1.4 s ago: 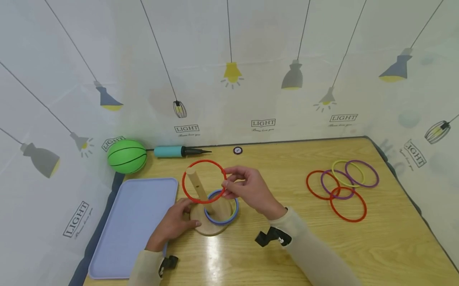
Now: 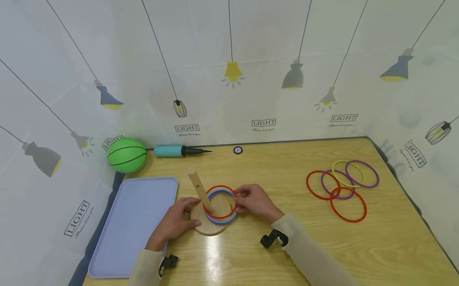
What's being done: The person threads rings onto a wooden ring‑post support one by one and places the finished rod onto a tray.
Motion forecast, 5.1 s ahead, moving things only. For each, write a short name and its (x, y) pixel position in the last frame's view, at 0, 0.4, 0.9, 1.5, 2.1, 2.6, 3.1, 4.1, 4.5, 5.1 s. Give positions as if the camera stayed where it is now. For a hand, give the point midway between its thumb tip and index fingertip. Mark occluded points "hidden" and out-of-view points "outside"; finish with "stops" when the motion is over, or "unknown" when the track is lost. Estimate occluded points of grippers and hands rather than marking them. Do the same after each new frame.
red plastic ring: (349, 204) (349, 204) (349, 204) (349, 204) (349, 204) (349, 204) (347, 205) (308, 185) (292, 177) (263, 165)
right hand: (234, 195) (236, 198) (251, 192) (285, 183) (329, 179) (342, 180) (344, 187) (317, 175) (303, 167) (280, 158)

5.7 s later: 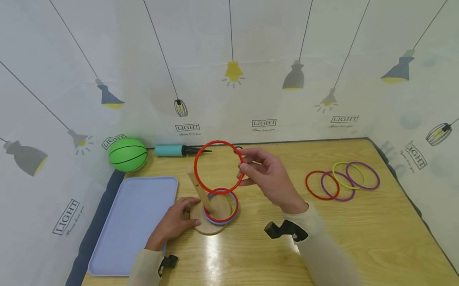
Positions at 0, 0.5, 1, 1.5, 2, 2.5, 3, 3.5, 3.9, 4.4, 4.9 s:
red plastic ring: (219, 167) (206, 185) (217, 194) (219, 203) stops
right hand: (240, 160) (224, 174) (231, 182) (232, 190) (233, 193) (240, 192) (261, 188) (294, 183) (317, 180) (338, 183) (345, 187)

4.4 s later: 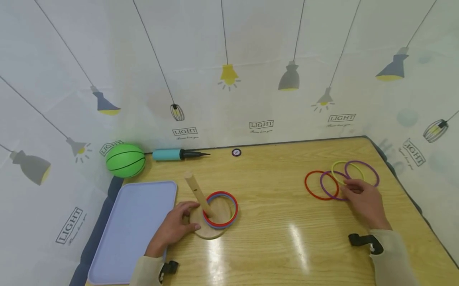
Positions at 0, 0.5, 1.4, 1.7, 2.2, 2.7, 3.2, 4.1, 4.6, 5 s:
purple plastic ring: (337, 185) (337, 186) (327, 195) (316, 190) (295, 180) (274, 173) (248, 170) (199, 183) (211, 196) (218, 201)
right hand: (337, 182) (344, 186) (333, 188) (323, 182) (307, 174) (290, 166) (266, 162) (218, 172) (225, 183) (231, 190)

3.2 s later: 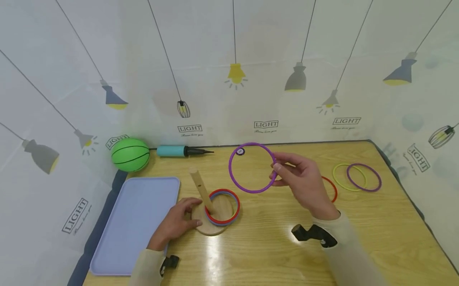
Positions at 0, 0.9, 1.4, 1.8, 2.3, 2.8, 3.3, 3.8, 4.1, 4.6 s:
purple plastic ring: (253, 168) (204, 179) (214, 193) (221, 199) (222, 204) stops
right hand: (271, 161) (223, 169) (229, 181) (234, 188) (235, 192) (242, 191) (263, 186) (291, 181) (308, 179) (326, 178)

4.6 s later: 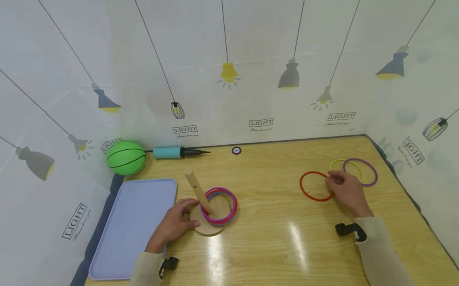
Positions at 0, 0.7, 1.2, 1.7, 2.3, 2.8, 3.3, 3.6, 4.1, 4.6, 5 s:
red plastic ring: (317, 186) (313, 192) (304, 186) (288, 182) (268, 176) (239, 169) (206, 171) (204, 181) (212, 196) (218, 202) (219, 205)
right hand: (322, 174) (319, 180) (312, 178) (299, 175) (280, 169) (257, 161) (228, 162) (222, 170) (227, 185) (232, 191) (233, 194)

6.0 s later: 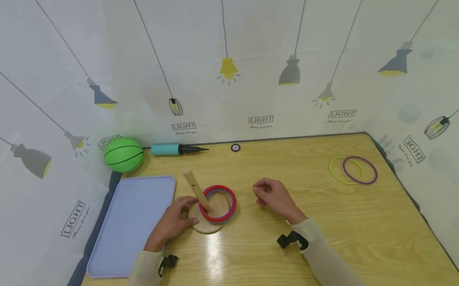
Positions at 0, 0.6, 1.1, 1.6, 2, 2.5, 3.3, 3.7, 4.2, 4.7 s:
purple plastic ring: (360, 170) (360, 170) (360, 170) (360, 170) (360, 170) (361, 171) (351, 175) (337, 172) (320, 166) (298, 161)
right hand: (252, 187) (277, 183) (307, 172) (337, 163) (361, 160) (366, 166) (358, 169) (345, 168) (330, 164) (310, 157)

